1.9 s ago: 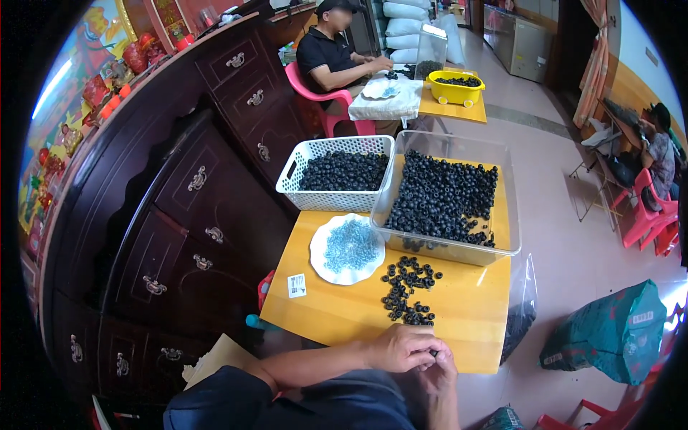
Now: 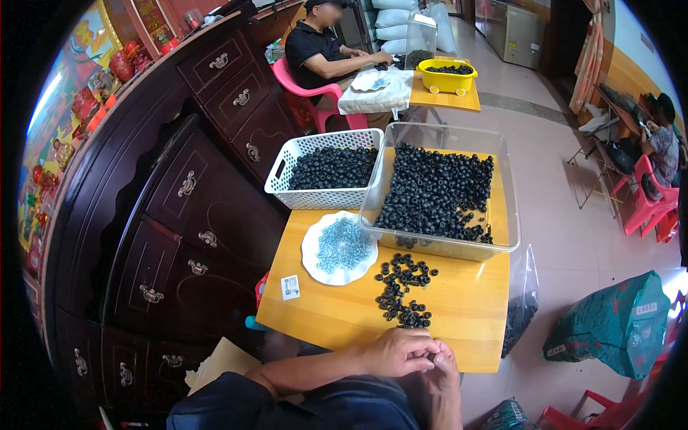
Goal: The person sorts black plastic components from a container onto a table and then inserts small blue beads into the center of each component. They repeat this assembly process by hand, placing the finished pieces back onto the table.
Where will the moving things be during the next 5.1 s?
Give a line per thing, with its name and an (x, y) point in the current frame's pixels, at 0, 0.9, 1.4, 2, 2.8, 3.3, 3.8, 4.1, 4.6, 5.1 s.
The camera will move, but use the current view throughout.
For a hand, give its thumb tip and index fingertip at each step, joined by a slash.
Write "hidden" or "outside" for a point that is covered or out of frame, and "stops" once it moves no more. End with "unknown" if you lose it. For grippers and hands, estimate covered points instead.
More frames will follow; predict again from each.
black plastic ring component: (430, 357) (336, 228) hidden hidden hidden hidden hidden hidden hidden hidden
left hand: (430, 364)/(437, 354) (340, 239)/(338, 223) (327, 207)/(329, 200) (392, 348)/(397, 339) (404, 364)/(411, 353) (351, 288)/(351, 274) (353, 266)/(353, 254) (350, 263)/(352, 254) (346, 265)/(346, 252) (328, 257)/(327, 244)
right hand: (438, 353)/(429, 353) (441, 351)/(430, 346) (441, 355)/(428, 350) (487, 346)/(472, 350) (417, 359)/(414, 349) (426, 357)/(416, 349) stops

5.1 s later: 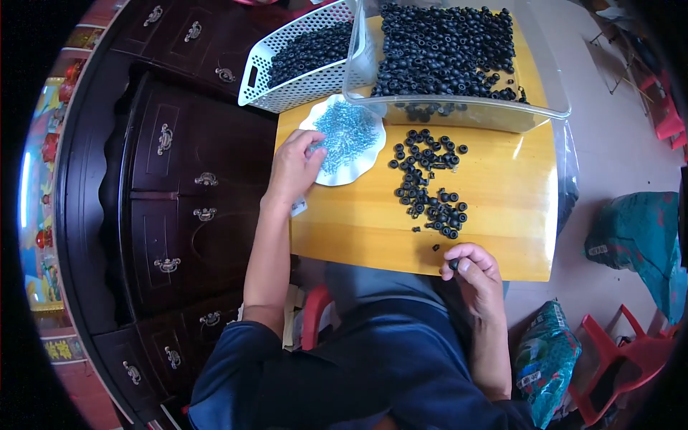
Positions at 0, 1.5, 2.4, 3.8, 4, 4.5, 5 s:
bunch of small blue beads: hidden hidden (333, 136) (445, 177) stops
left hand: (328, 154)/(323, 139) (339, 147)/(332, 124) (341, 148)/(336, 125) (437, 185)/(445, 178) (432, 181)/(438, 175) (424, 183)/(427, 179) (427, 192)/(433, 185)

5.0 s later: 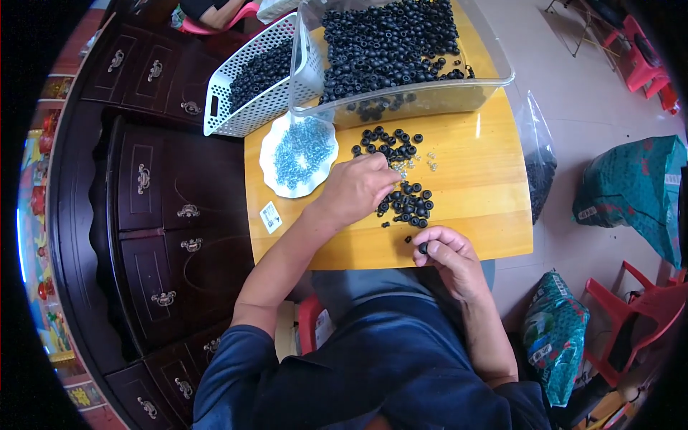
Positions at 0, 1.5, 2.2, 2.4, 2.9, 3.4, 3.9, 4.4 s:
black plastic ring component: (424, 248) (424, 236) (424, 239) (427, 237) (431, 235) (434, 234) (447, 219) (450, 228)
small black plastic plug: (409, 239) (409, 239) (409, 239) (409, 239) (409, 239) (409, 239) (409, 239) (403, 265)
left hand: (390, 186)/(395, 179) (411, 241)/(411, 236) (412, 246)/(411, 237) (416, 244)/(419, 234) (416, 241)/(423, 231) (425, 241)/(433, 226) (403, 243)/(400, 226) (404, 245)/(401, 240)
right hand: (431, 242)/(418, 241) (433, 235)/(429, 226) (430, 239)/(425, 232) (434, 237)/(428, 229) (437, 233)/(431, 227) (442, 230)/(435, 225) (458, 220)/(449, 210) (462, 233)/(453, 215)

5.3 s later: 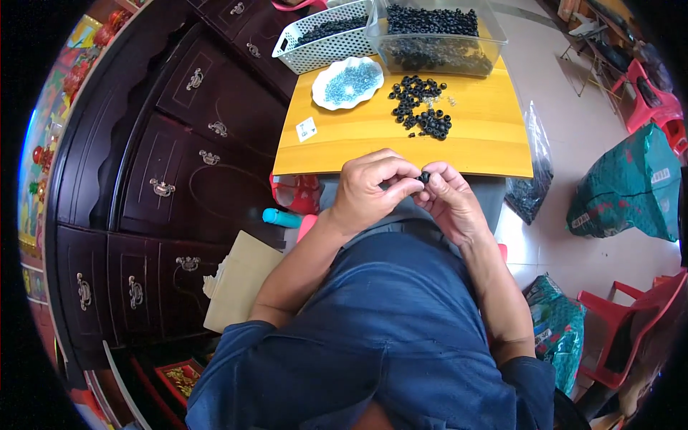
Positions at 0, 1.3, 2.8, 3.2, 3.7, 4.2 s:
black plastic ring component: (425, 177) (415, 200) (416, 182) (321, 53) hidden hidden
left hand: (416, 183)/(413, 174) (412, 218)/(426, 192) (417, 187)/(419, 173) (324, 55)/(324, 48) (327, 27)/(328, 24) (422, 146)/(423, 135)
right hand: (435, 174)/(428, 169) (423, 195)/(427, 182) (431, 181)/(424, 180) (425, 173)/(415, 173) (406, 171)/(398, 172) (400, 181)/(395, 188)

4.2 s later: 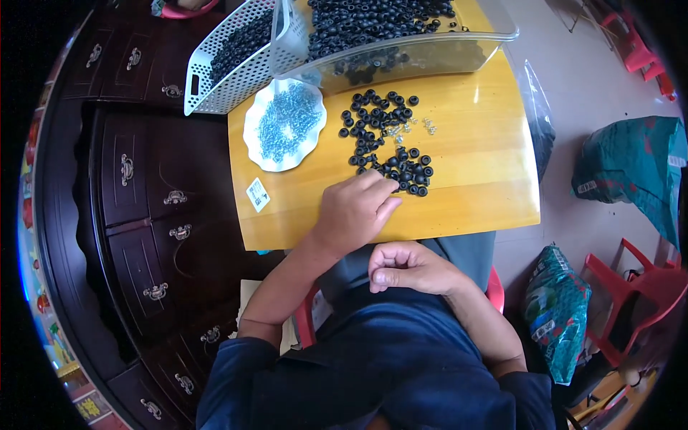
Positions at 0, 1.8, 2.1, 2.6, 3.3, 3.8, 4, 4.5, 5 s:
black plastic ring component: hidden (405, 225) (404, 225) (400, 234) (409, 219) (403, 223) (394, 233) stops
left hand: (397, 202)/(396, 189) (391, 228)/(409, 212) (391, 225)/(406, 209) (394, 227)/(407, 215) (377, 203)/(380, 178) (384, 175)/(393, 149) (374, 162)/(383, 144) (393, 146)/(401, 136) (401, 144)/(402, 136)
right hand: (376, 277)/(373, 278) (410, 225)/(396, 224) (409, 225)/(399, 225) (403, 228)/(396, 226) (412, 221)/(404, 220) (407, 223)/(397, 224) (397, 230)/(386, 232) stops

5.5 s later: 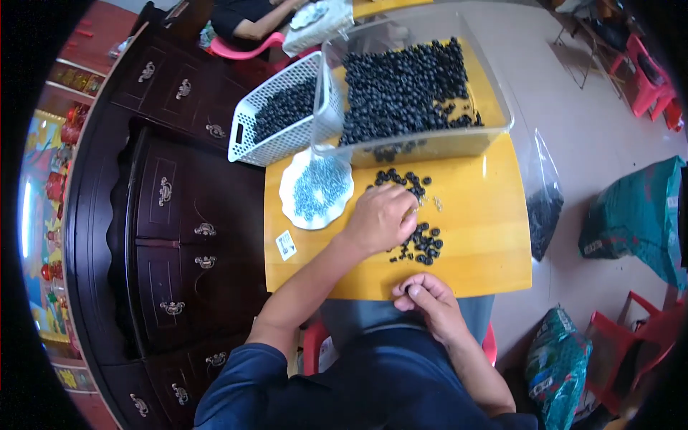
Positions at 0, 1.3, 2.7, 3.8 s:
black plastic ring component: (409, 290) (425, 282) (429, 281) (431, 276)
left hand: (412, 213)/(409, 209) (421, 286)/(423, 278) (423, 280)/(421, 276) (418, 278)/(424, 267)
right hand: (413, 286)/(404, 288) (429, 277)/(425, 280) (430, 282)/(430, 279) (437, 273)/(431, 274)

